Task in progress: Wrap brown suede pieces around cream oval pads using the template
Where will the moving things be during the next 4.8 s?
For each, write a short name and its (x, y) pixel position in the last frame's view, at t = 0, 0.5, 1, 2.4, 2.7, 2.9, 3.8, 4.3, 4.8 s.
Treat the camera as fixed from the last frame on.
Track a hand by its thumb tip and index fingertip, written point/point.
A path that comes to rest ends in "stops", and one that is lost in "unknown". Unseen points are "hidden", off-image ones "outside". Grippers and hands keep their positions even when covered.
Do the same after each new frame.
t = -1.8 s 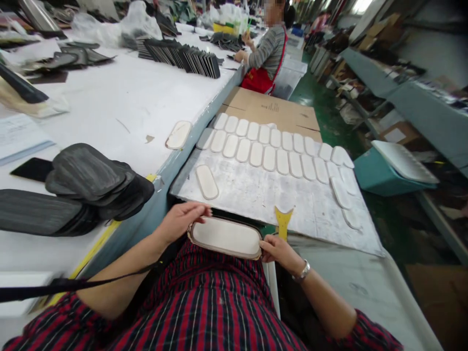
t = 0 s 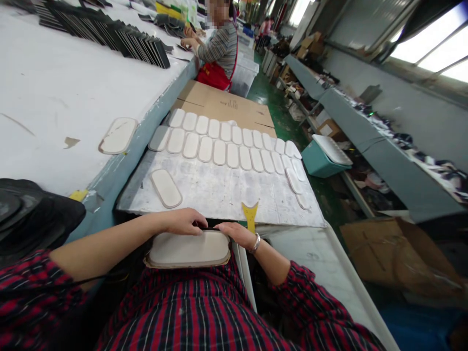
left hand: (200, 233)/(209, 229) (202, 233)/(211, 230) (202, 234)/(214, 232) (168, 238)/(179, 228) (165, 239)/(175, 233) (165, 239)/(171, 237) (183, 288)/(194, 267) (187, 284)/(196, 266) (192, 275)/(197, 267)
right hand: (219, 227)/(212, 231) (222, 230)/(222, 233) (222, 223)/(217, 231) (182, 229)/(174, 231) (171, 229)/(171, 236) (165, 232)/(160, 239) (231, 270)/(227, 260) (214, 277)/(209, 270) (215, 272)/(214, 273)

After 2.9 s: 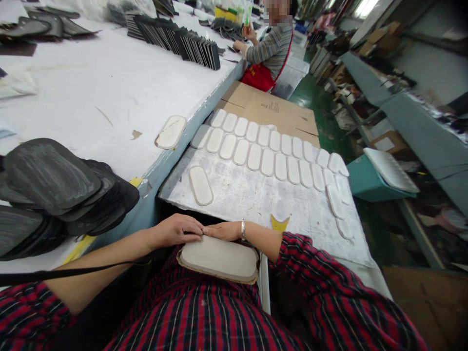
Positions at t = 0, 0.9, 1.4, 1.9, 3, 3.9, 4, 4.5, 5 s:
left hand: (200, 239)/(204, 238) (212, 296)/(223, 276) (214, 291)/(224, 275) (221, 284)/(225, 276) (217, 278)/(218, 280) (226, 275)/(223, 276) (225, 272)/(224, 270) (188, 275)/(193, 257) (186, 267)/(191, 264)
right hand: (201, 233)/(193, 236) (263, 294)/(259, 281) (241, 293)/(237, 284) (243, 288)/(241, 288) (246, 290)/(240, 277) (245, 278)/(248, 281) (247, 277)/(248, 275) (245, 276)/(241, 272) (206, 273)/(211, 274)

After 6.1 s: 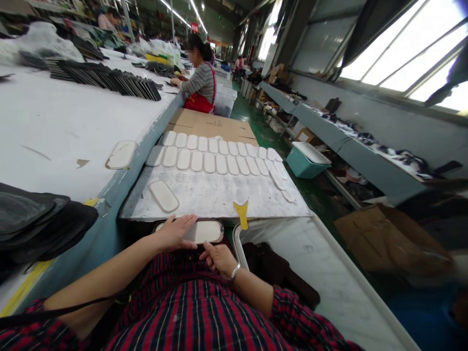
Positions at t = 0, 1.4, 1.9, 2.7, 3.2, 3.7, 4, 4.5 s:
yellow forked template tool: (242, 214) (241, 209) (246, 223) (236, 230) (230, 232) (234, 236) (232, 232) (228, 227)
left hand: (194, 245)/(197, 219) (208, 245)/(205, 223) (191, 245)/(194, 222) (220, 218)/(216, 224) (218, 220)/(214, 223) (215, 226)/(215, 213) (216, 225)/(217, 216) (211, 222)/(219, 217)
right hand: (205, 241)/(200, 260) (242, 218)/(243, 210) (248, 223)/(247, 224) (240, 235)/(234, 221) (236, 226)/(236, 226) (233, 245)/(237, 224) (233, 222)/(239, 229) (223, 213)/(228, 221)

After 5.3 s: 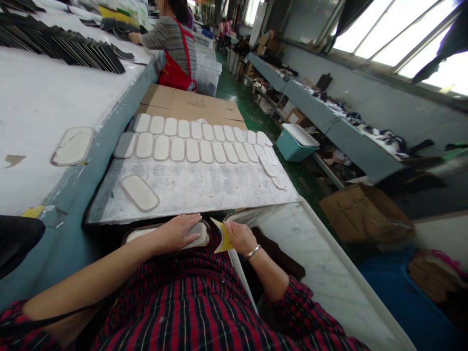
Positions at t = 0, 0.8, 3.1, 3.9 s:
yellow forked template tool: (225, 237) (207, 232) hidden (141, 288)
left hand: (198, 236)/(201, 218) (200, 246)/(201, 211) (133, 230)/(145, 226) (85, 240)/(132, 226)
right hand: (226, 223)/(227, 232) (207, 219)/(210, 226) unknown

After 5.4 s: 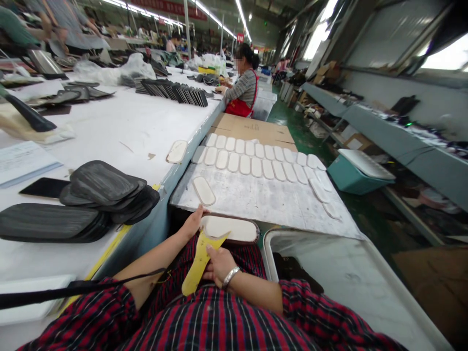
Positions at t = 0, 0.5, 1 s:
yellow forked template tool: (201, 257) (284, 226) (281, 209)
left hand: (204, 206)/(211, 214) (200, 221)/(203, 215) (206, 230)/(199, 214)
right hand: (207, 242)/(204, 250) (282, 220)/(280, 222) (285, 210)/(286, 208)

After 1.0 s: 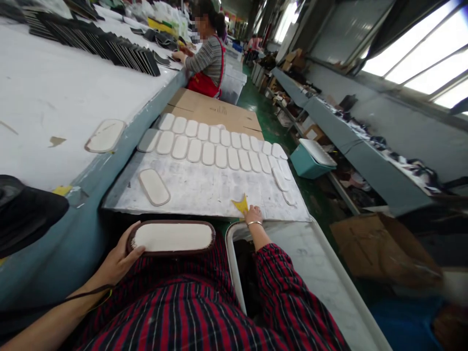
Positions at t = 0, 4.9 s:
left hand: (144, 245)/(138, 223) (149, 259)/(142, 268)
right hand: (245, 206)/(247, 203) (231, 254)/(227, 259)

